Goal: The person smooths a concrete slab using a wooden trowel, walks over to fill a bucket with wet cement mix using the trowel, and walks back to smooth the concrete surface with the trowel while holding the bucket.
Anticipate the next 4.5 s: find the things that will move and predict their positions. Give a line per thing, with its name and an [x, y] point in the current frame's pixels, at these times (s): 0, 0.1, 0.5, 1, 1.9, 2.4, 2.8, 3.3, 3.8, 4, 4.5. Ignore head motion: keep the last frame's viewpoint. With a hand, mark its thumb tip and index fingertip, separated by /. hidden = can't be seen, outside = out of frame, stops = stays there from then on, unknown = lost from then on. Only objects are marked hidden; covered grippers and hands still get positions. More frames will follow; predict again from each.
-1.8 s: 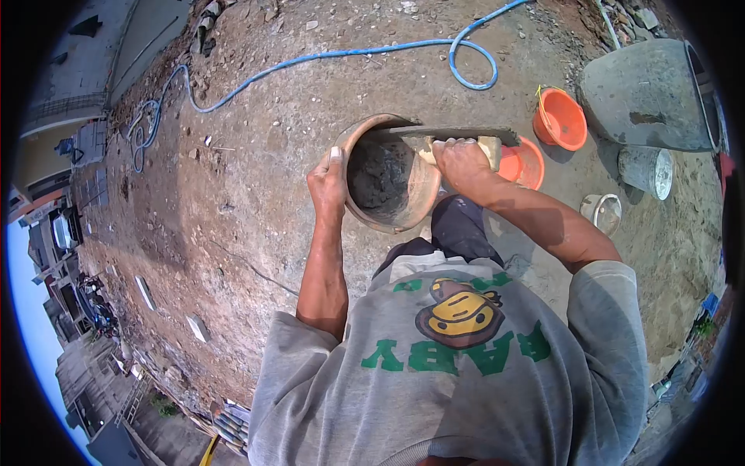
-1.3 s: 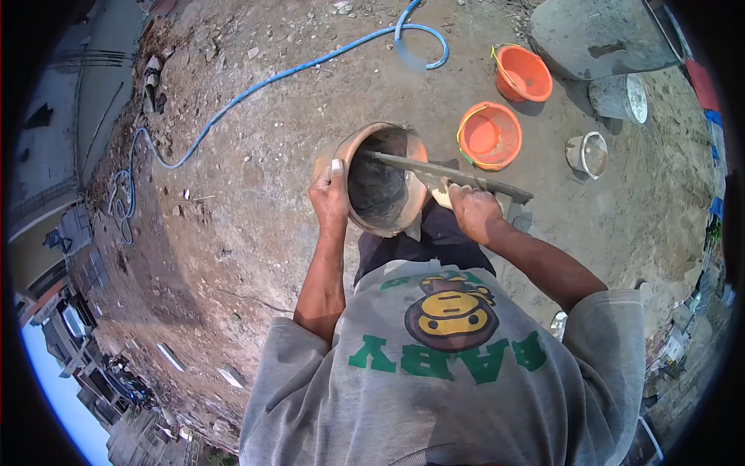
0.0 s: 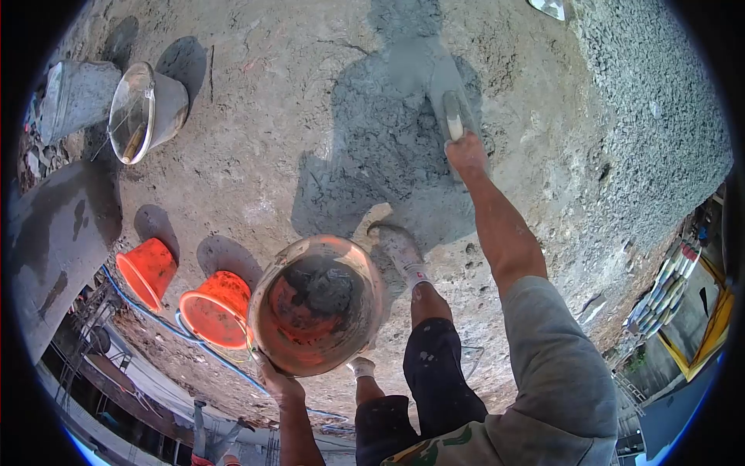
cement-stained orange bucket: [317, 305] [312, 300] [299, 307] [272, 369] outside outside [296, 465] [254, 461] [236, 452] [232, 447] [221, 445]
long trowel with wooden handle: [452, 111] [445, 119] [426, 148] [466, 311] outside [232, 454] [183, 425] [170, 412] [167, 431] [168, 424] [173, 422]
left hand: [253, 355]/[262, 338] [253, 350]/[260, 335] [244, 360]/[253, 347] [237, 416]/[246, 396] outside outside outside outside/[263, 464] [245, 461]/[246, 456] [239, 455]/[240, 450] [227, 452]/[227, 448]
right hand: [453, 141]/[460, 134] [443, 149]/[451, 142] [424, 164]/[424, 159] [472, 345]/[481, 318] outside [233, 458]/[228, 452] [188, 430]/[183, 423] [172, 415]/[169, 410] [168, 433]/[164, 429] [167, 426]/[165, 422] [171, 423]/[170, 420]

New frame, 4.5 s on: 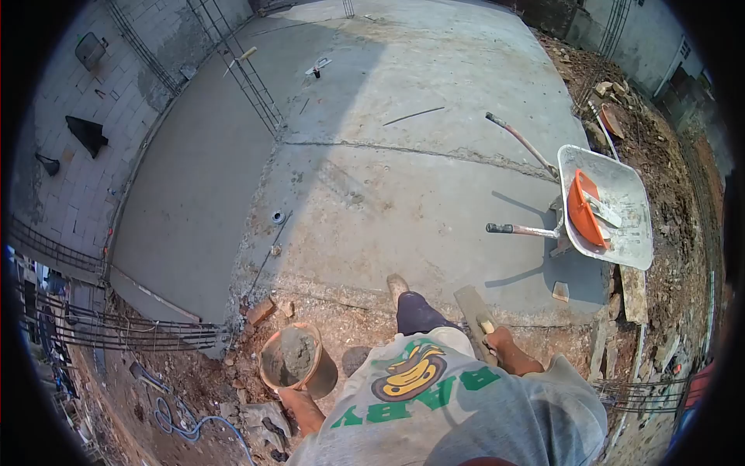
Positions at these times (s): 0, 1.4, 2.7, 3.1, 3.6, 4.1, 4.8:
cement-stained orange bucket: [297, 360] [312, 60] outside outside outside outside outside
long trowel with wooden handle: [481, 324] [403, 16] outside outside outside outside outside
left hand: [275, 381]/[281, 374] [298, 62]/[299, 67] outside outside outside outside outside
right hand: [491, 335]/[495, 332] [406, 19]/[408, 20] outside outside outside outside outside

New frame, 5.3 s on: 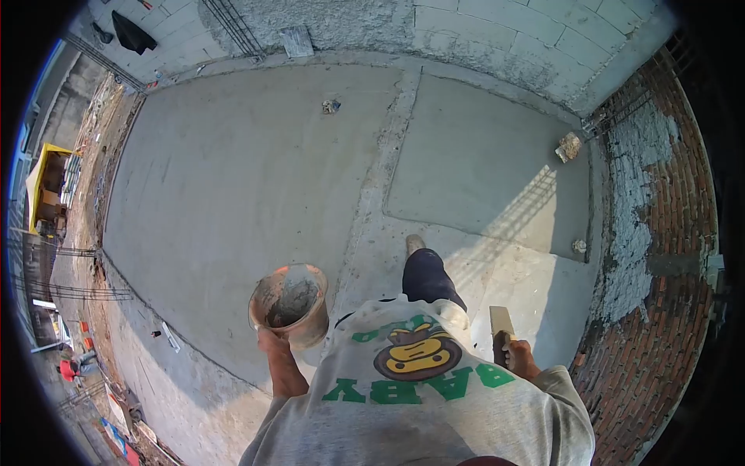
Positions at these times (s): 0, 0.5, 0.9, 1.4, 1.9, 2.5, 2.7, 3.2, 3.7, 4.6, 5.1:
cement-stained orange bucket: [290, 303] [301, 178] [296, 105] [293, 72] [301, 85] [231, 71] [216, 68] [214, 82] [192, 86] [165, 87] [166, 84]
long trowel with wooden handle: [503, 338] [498, 41] [477, 56] [433, 15] [398, 11] outside outside [241, 24] [202, 22] [178, 44] [176, 65]
left hand: [261, 314]/[266, 310] [269, 186]/[277, 192] [272, 117]/[279, 121] [272, 76]/[274, 84] [281, 90]/[283, 98] [222, 77]/[226, 81] [210, 74]/[214, 78] [200, 89]/[206, 93] [187, 91]/[191, 93] [155, 92]/[158, 94] [156, 91]/[160, 91]
right hand: [503, 349]/[506, 349] [510, 53]/[518, 51] [488, 58]/[491, 59] [444, 13]/[445, 15] [410, 10]/[410, 9] outside outside [243, 20]/[247, 19] [204, 18]/[207, 18] [177, 43]/[181, 44] [175, 63]/[180, 61]

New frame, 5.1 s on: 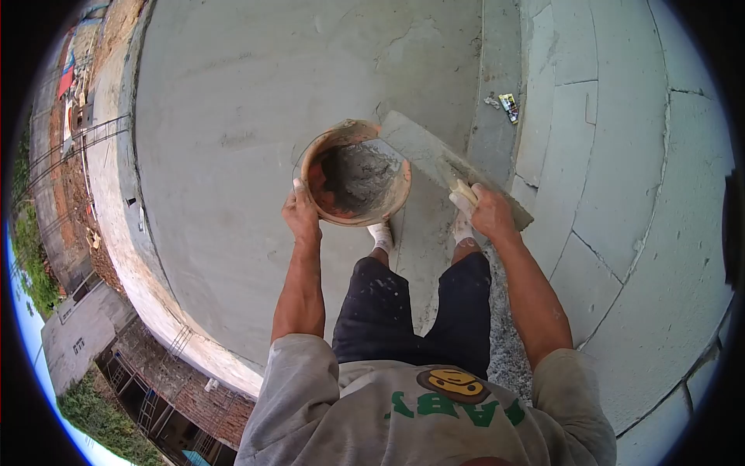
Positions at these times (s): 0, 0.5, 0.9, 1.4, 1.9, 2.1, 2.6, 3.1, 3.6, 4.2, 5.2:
cement-stained orange bucket: [354, 174] [313, 168] [317, 150] [325, 150] [317, 167] [320, 164] [321, 161] [321, 182] [326, 166] [328, 169] [333, 159]
long trowel with wooden handle: [456, 177] [409, 176] [390, 154] [431, 90] [408, 81] [412, 70] [430, 52] [412, 64] [406, 70] [452, 67] [413, 69]
left hand: [297, 173]/[311, 179] [292, 151]/[305, 169] [265, 159]/[280, 157] [278, 173]/[283, 166] [271, 193]/[275, 186] [273, 191]/[280, 182] [274, 187]/[281, 179] [274, 203]/[280, 196] [280, 192]/[286, 184] [281, 190]/[287, 184] [283, 180]/[290, 173]
right hand: [457, 190]/[476, 185] [412, 190]/[423, 178] [405, 166]/[417, 170] [431, 99]/[440, 100] [411, 90]/[421, 86] [411, 81]/[418, 74] [430, 53]/[437, 53] [409, 60]/[416, 69] [408, 76]/[415, 73] [454, 64]/[452, 71] [411, 72]/[421, 73]

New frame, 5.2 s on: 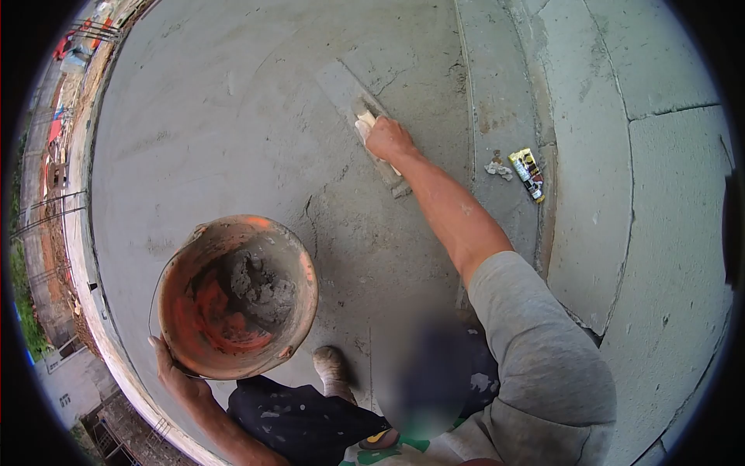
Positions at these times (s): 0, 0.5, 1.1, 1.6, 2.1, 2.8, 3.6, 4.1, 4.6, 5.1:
cement-stained orange bucket: [237, 297] [239, 304] [240, 306] [239, 296] [238, 296] [234, 301] [219, 323] [217, 300] [228, 299] [238, 298]
long trowel with wooden handle: [367, 123] [424, 175] [359, 169] [334, 193] [420, 187] [376, 229] [317, 286] [326, 273] [433, 177] [448, 134]
left hand: [153, 339]/[168, 323] [156, 332]/[172, 320] [161, 328]/[176, 319] [150, 331]/[166, 318] [149, 321]/[169, 311] [154, 313]/[171, 305] [156, 317]/[174, 312] [154, 334]/[163, 321] unknown
right hand: [364, 129]/[381, 130] [425, 181]/[431, 192] [368, 171]/[372, 176] [334, 209]/[354, 202] [416, 193]/[428, 206] [382, 250]/[399, 232] [338, 289]/[335, 279] [364, 284]/[359, 262] [437, 182]/[441, 187] [445, 128]/[455, 141]

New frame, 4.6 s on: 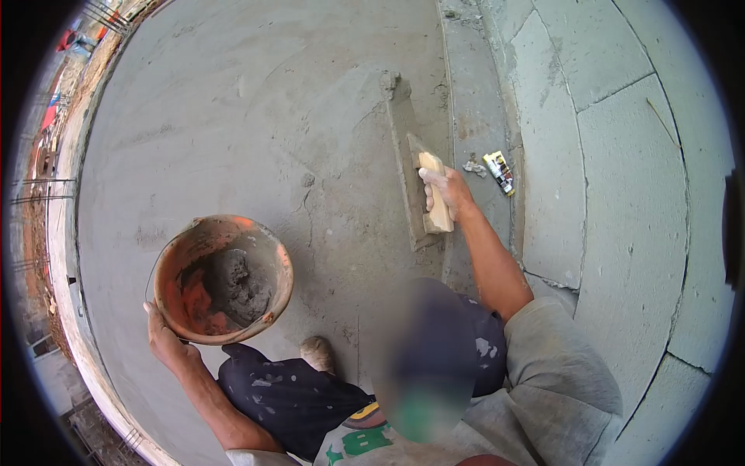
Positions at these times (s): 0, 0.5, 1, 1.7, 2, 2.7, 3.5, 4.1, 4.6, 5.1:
cement-stained orange bucket: [225, 271] [235, 272] [250, 253] [246, 259] [237, 270] [216, 277] [221, 299] [208, 293] [218, 283] [218, 288]
long trowel with wooden handle: [419, 169] [432, 138] [428, 116] [424, 127] [377, 127] [349, 237] [308, 262] [366, 178] [327, 212] [352, 160]
right hand: [422, 173]/[425, 179] [430, 132]/[437, 145] [427, 114]/[431, 121] [425, 121]/[428, 127] [380, 126]/[388, 129] [366, 248]/[377, 235] [332, 262]/[334, 245] [384, 195]/[393, 177] [345, 219]/[346, 210] [356, 158]/[366, 150]

